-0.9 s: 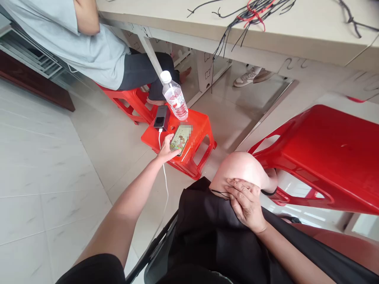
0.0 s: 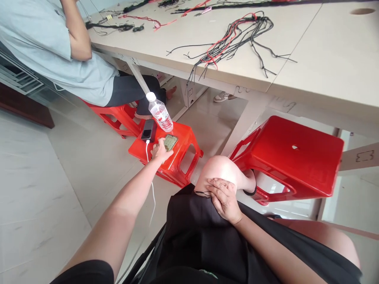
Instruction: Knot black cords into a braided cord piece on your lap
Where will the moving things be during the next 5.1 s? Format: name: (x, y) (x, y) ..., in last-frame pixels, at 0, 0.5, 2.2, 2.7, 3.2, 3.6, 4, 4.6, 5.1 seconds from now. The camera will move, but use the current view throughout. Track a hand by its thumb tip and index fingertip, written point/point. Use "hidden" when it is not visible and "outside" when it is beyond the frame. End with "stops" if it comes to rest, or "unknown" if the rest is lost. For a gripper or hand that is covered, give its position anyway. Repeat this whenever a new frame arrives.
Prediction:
thin black cord: (204, 194) (217, 198) (275, 192) (262, 205) (244, 193) (239, 189) (238, 189) (238, 198) (237, 196)
left hand: (171, 150)/(165, 139) (207, 191)/(211, 181) (236, 186)/(233, 188) (236, 186)/(233, 187) (235, 190)/(231, 191) (238, 189)/(233, 191) (237, 187)/(232, 190) (233, 194)/(228, 197) (235, 195)/(230, 198)
right hand: (213, 193)/(206, 187) (227, 198)/(225, 186) outside unknown

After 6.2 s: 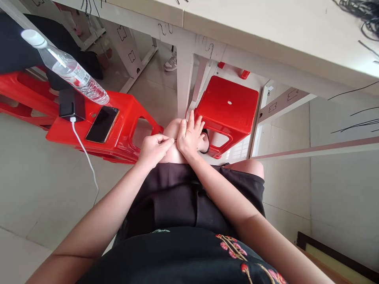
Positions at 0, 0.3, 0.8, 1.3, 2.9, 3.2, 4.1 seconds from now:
thin black cord: (176, 140) (175, 135) (175, 132) (172, 135) stops
left hand: (173, 139)/(173, 143) (172, 135)/(172, 139) (172, 131)/(171, 134) (172, 138)/(170, 135) (172, 137)/(170, 137) (169, 131)/(168, 136) (178, 137)/(178, 135)
right hand: (182, 120)/(191, 111) (181, 112)/(189, 106) (177, 104)/(185, 103) (178, 104)/(183, 104) (180, 107)/(177, 112) stops

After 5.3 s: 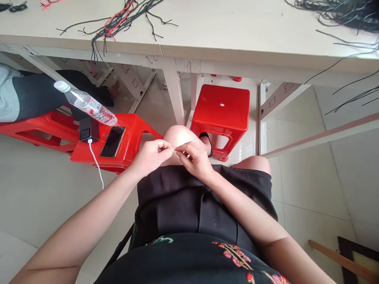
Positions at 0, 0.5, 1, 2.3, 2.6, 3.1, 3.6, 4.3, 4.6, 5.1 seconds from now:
thin black cord: (175, 149) (175, 156) (174, 157) (180, 154) (182, 152) (194, 150) (180, 152) (172, 154) (171, 148) (170, 143)
left hand: (174, 150)/(171, 154) (173, 157)/(171, 161) (172, 158)/(170, 160) (179, 156)/(177, 158) (179, 156)/(175, 159) (162, 154)/(156, 156) (167, 156)/(163, 158) (167, 156)/(166, 158) (166, 150)/(165, 152) (165, 147)/(161, 147)
right hand: (178, 154)/(175, 152) (178, 158)/(177, 157) (178, 158)/(177, 160) (183, 154)/(183, 154) (187, 152)/(186, 153) (249, 145)/(248, 146) (200, 159)/(197, 159) (165, 167)/(175, 144) (167, 147)/(177, 130) (171, 129)/(175, 118)

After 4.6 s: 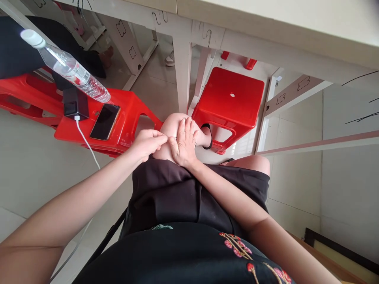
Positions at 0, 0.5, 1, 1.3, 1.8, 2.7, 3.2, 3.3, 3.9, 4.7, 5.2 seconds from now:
thin black cord: (172, 138) (171, 133) (168, 128) (167, 128) (167, 129) (162, 129) stops
left hand: (167, 140)/(165, 142) (166, 137)/(162, 136) (163, 132)/(159, 130) (162, 132)/(158, 130) (164, 131)/(163, 130) (153, 126)/(154, 127) (155, 124)/(155, 125) (157, 127)/(156, 128) (153, 123)/(154, 125) (154, 124)/(154, 124) (159, 134)/(157, 127)
right hand: (168, 137)/(181, 118) (175, 116)/(180, 104) (171, 104)/(178, 96) (167, 101)/(176, 97) (168, 102)/(177, 100) stops

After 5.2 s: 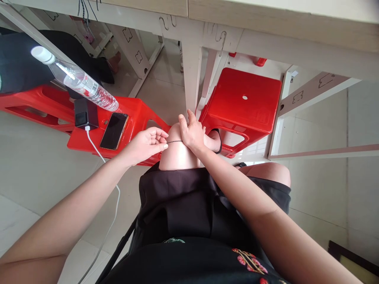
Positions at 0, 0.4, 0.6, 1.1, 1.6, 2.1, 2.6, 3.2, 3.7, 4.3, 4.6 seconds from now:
thin black cord: (174, 141) (178, 142) (181, 142) (186, 139) (202, 161) (212, 181) (210, 178) (197, 176) (193, 160) (200, 166) (199, 163)
left hand: (169, 147)/(167, 138) (174, 144)/(172, 139) (182, 144)/(181, 139) (182, 141)/(180, 136) (202, 164)/(188, 156) (212, 180)/(196, 172) (211, 179)/(200, 172) (199, 179)/(191, 171) (182, 161)/(171, 154) (190, 163)/(180, 155) (200, 164)/(189, 156)

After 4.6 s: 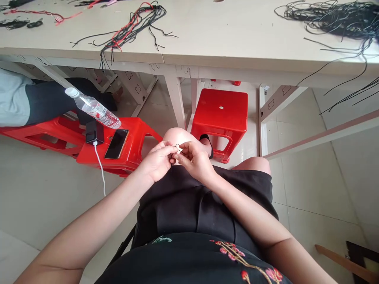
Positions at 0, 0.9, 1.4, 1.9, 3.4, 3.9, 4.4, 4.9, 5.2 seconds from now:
thin black cord: (178, 150) (180, 149) (181, 149) (178, 154) (183, 156) (171, 150) (170, 143) stops
left hand: (178, 150)/(171, 146) (182, 148)/(178, 142) (181, 153)/(177, 146) (173, 155)/(169, 148) (169, 155)/(162, 149) (170, 153)/(163, 148) (167, 145)/(161, 139) stops
right hand: (175, 156)/(177, 151) (182, 150)/(182, 155) (182, 152)/(180, 157) (173, 158)/(169, 159) (209, 151)/(207, 152) (171, 146)/(181, 133) (171, 125)/(179, 116) (169, 120)/(172, 119) (169, 119)/(170, 130)

